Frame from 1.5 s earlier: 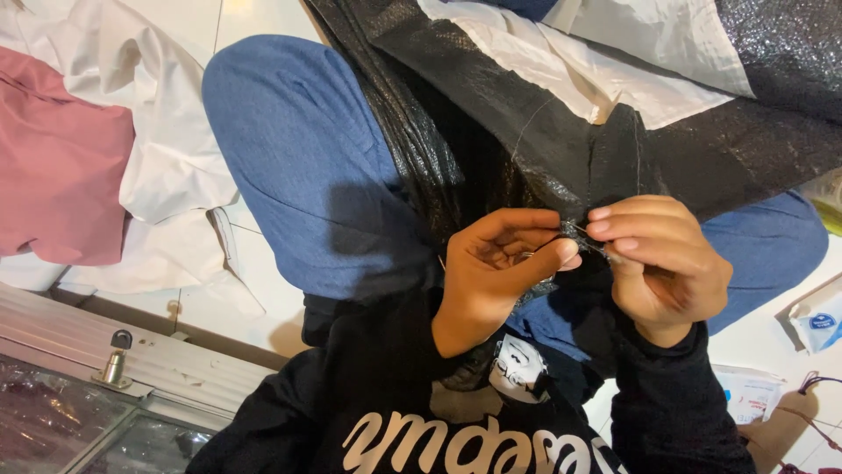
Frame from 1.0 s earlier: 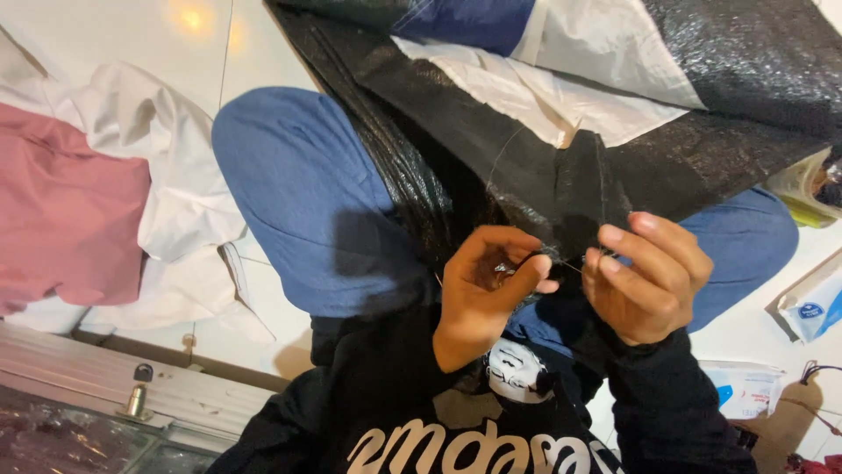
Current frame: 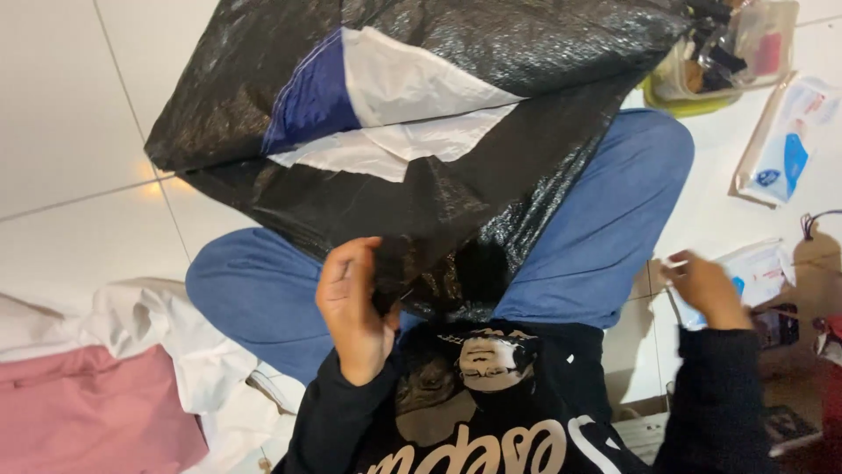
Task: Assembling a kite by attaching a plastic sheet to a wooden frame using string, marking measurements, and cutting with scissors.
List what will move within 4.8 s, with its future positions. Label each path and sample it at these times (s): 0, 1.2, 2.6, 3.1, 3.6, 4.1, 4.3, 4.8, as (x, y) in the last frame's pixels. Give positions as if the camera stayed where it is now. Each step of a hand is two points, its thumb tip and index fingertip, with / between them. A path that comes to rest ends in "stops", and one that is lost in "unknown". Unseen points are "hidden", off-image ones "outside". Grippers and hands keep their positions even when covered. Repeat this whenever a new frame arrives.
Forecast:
black plastic kite sheet with blue and white patch: (395, 138) (391, 109) (366, 129) stops
black-handled scissors: hidden hidden (640, 180) (640, 222) (520, 241) (524, 235) (523, 236) (518, 246)
left hand: (363, 257)/(376, 247) (333, 220)/(343, 208) (396, 254)/(409, 245) (402, 256)/(421, 245) (398, 258)/(425, 244) (405, 256)/(430, 248) stops
right hand: (666, 271)/(675, 264) (576, 99)/(574, 58) (658, 218)/(660, 189) (663, 243)/(644, 213) (570, 270)/(535, 240) (566, 256)/(537, 236) (565, 257)/(536, 239) (562, 277)/(527, 249)

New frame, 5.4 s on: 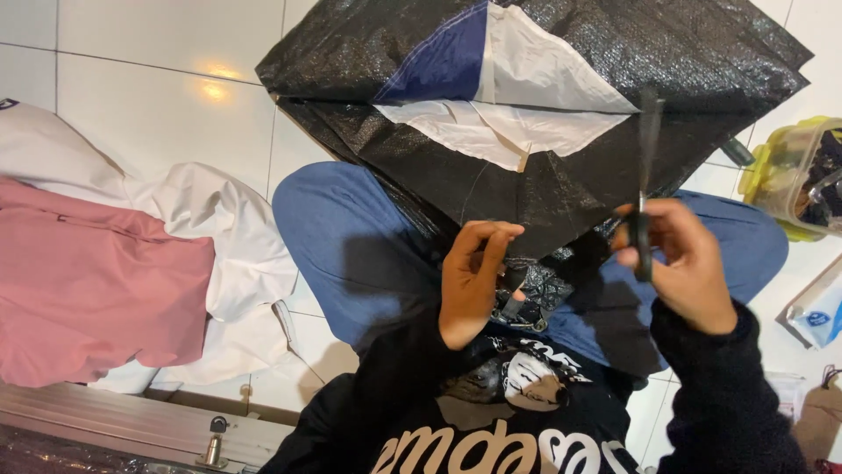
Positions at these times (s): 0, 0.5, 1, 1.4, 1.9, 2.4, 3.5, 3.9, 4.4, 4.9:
black plastic kite sheet with blue and white patch: (507, 118) (501, 110) (506, 112) (523, 112) (528, 114) (515, 113) stops
black-handled scissors: (643, 198) (753, 316) hidden hidden hidden hidden hidden hidden hidden hidden
dark green thread spool: (738, 153) (738, 153) (738, 153) (738, 153) (738, 153) hidden (544, 290) (553, 295) (539, 293) (537, 290)
left hand: (504, 239)/(515, 236) (491, 244)/(504, 247) (507, 245)/(520, 252) (529, 259)/(533, 259) (517, 297)/(517, 274) (485, 303)/(495, 273) (548, 309)/(539, 273) (563, 304)/(565, 279) (556, 289)/(555, 286) (564, 292)/(554, 286)
right hand: (616, 264)/(624, 214) (735, 305)/(753, 307) (788, 273)/(800, 262) (515, 249)/(515, 238) (831, 166)/(839, 154) (717, 157)/(725, 138) (554, 303)/(607, 248) (570, 286)/(613, 237) (565, 269)/(607, 234) (583, 243)/(577, 247)

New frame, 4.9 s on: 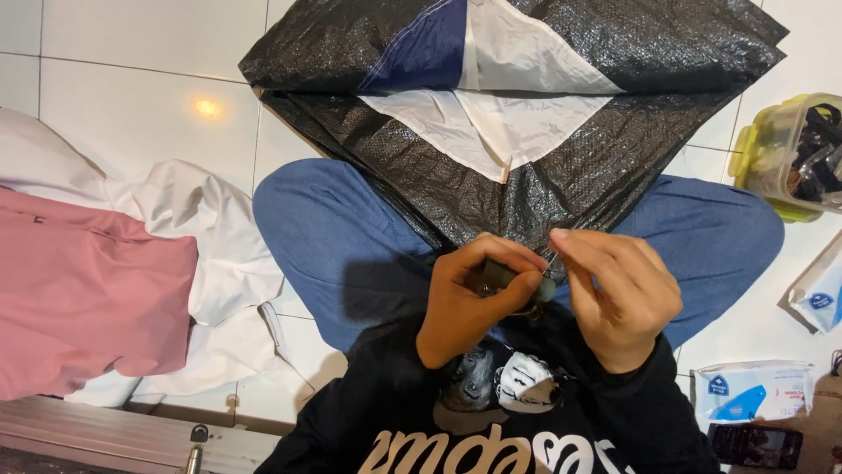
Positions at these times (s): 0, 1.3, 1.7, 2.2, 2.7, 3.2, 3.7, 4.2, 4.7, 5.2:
dark green thread spool: (516, 280) (505, 276) (523, 288) (529, 301) (538, 304) (542, 303) stops
left hand: (543, 281)/(534, 276) (530, 276)/(527, 266) (553, 292)/(544, 284) (564, 295)/(565, 286) (582, 302)/(578, 290) (588, 303)/(584, 291) (589, 304)/(581, 297) (587, 306)/(585, 295) (586, 316)/(585, 303) (581, 317)/(584, 303)
right hand: (561, 232)/(555, 236) (581, 258)/(606, 269) (568, 283)/(600, 286) (591, 289)/(604, 274) (602, 309)/(610, 295) (592, 311)/(604, 299) (596, 313)/(604, 300) (594, 314)/(601, 307) (596, 322)/(604, 314) (607, 313)/(615, 296)

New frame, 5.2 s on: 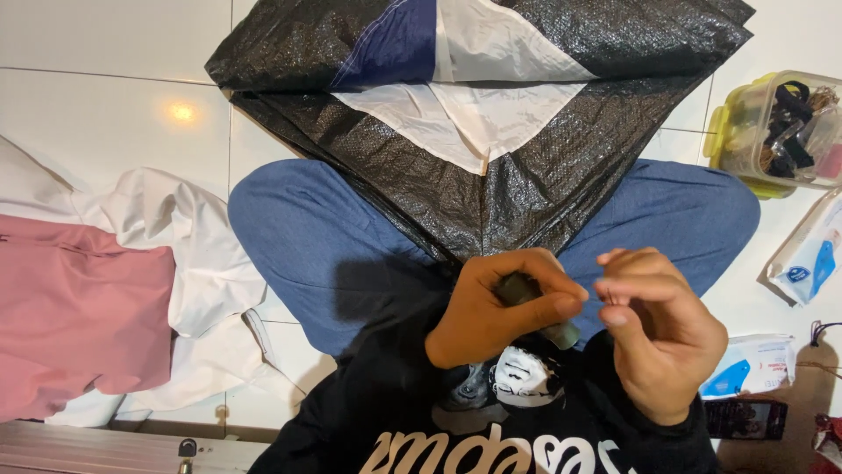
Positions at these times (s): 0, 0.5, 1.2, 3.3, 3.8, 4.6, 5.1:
dark green thread spool: (534, 305) (522, 293) (508, 294) (191, 266) (495, 271) (516, 247) (504, 256)
left hand: (570, 313)/(573, 298) (548, 285)/(554, 276) (516, 233)/(526, 234) (181, 244)/(205, 271) (557, 246)/(574, 205) (594, 257)/(593, 248) (594, 261)/(600, 248)
right hand: (596, 307)/(603, 290) (581, 288)/(587, 274) (545, 253)/(544, 260) outside (586, 249)/(594, 247) (623, 244)/(629, 242) (599, 276)/(616, 260)

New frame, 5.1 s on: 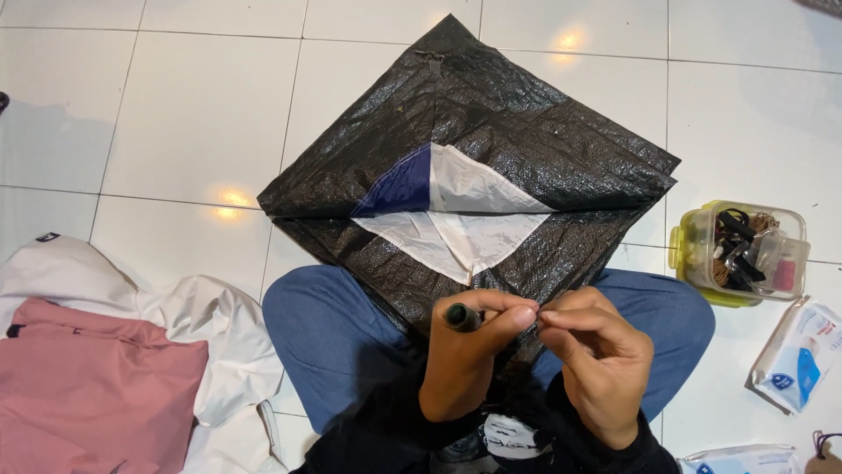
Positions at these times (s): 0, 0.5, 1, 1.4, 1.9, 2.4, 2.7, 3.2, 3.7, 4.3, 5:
left hand: (524, 318)/(531, 311) (528, 318)/(536, 317) (526, 318)/(530, 320) (526, 317)/(528, 320) (526, 319)/(534, 320) (525, 318)/(529, 311) (526, 319)/(528, 310) (527, 316)/(528, 307) (523, 316)/(526, 306) (516, 322)/(515, 316) (521, 327)/(518, 318)

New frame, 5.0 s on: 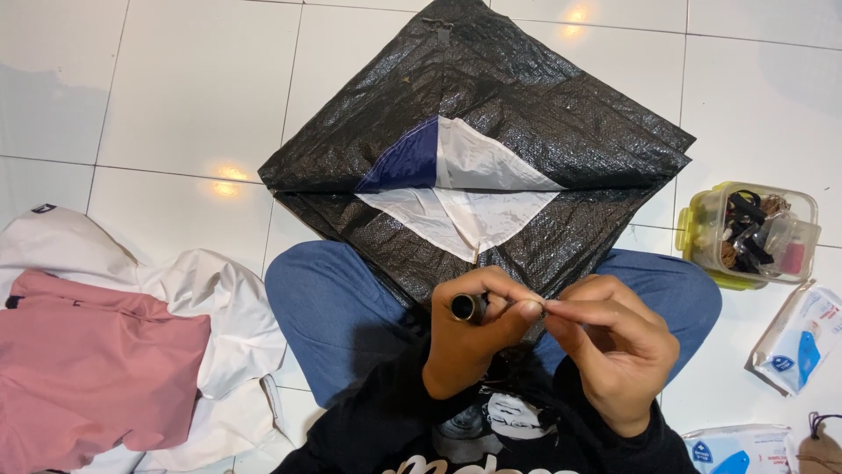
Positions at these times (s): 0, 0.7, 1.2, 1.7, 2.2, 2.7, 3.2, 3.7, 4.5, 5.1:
dark green thread spool: (468, 307) (471, 312) (469, 312) (470, 306) (466, 301) (472, 298) (440, 276) (474, 289) (483, 292) (481, 286)
left hand: (537, 314)/(534, 305) (541, 317)/(540, 303) (541, 313)/(539, 301) (544, 310)/(541, 298) (533, 305)/(532, 299) (535, 307)/(533, 302) (474, 270)/(483, 274) (508, 291)/(511, 294) (516, 294)/(522, 295) (518, 281)/(522, 289)
right hand: (546, 320)/(552, 308) (554, 319)/(561, 306) (553, 320)/(557, 306) (551, 317)/(558, 306) (554, 316)/(561, 308) (548, 301)/(554, 299) (754, 319)/(763, 310) (692, 299)/(710, 293) (637, 304)/(646, 311) (658, 349)/(660, 357)

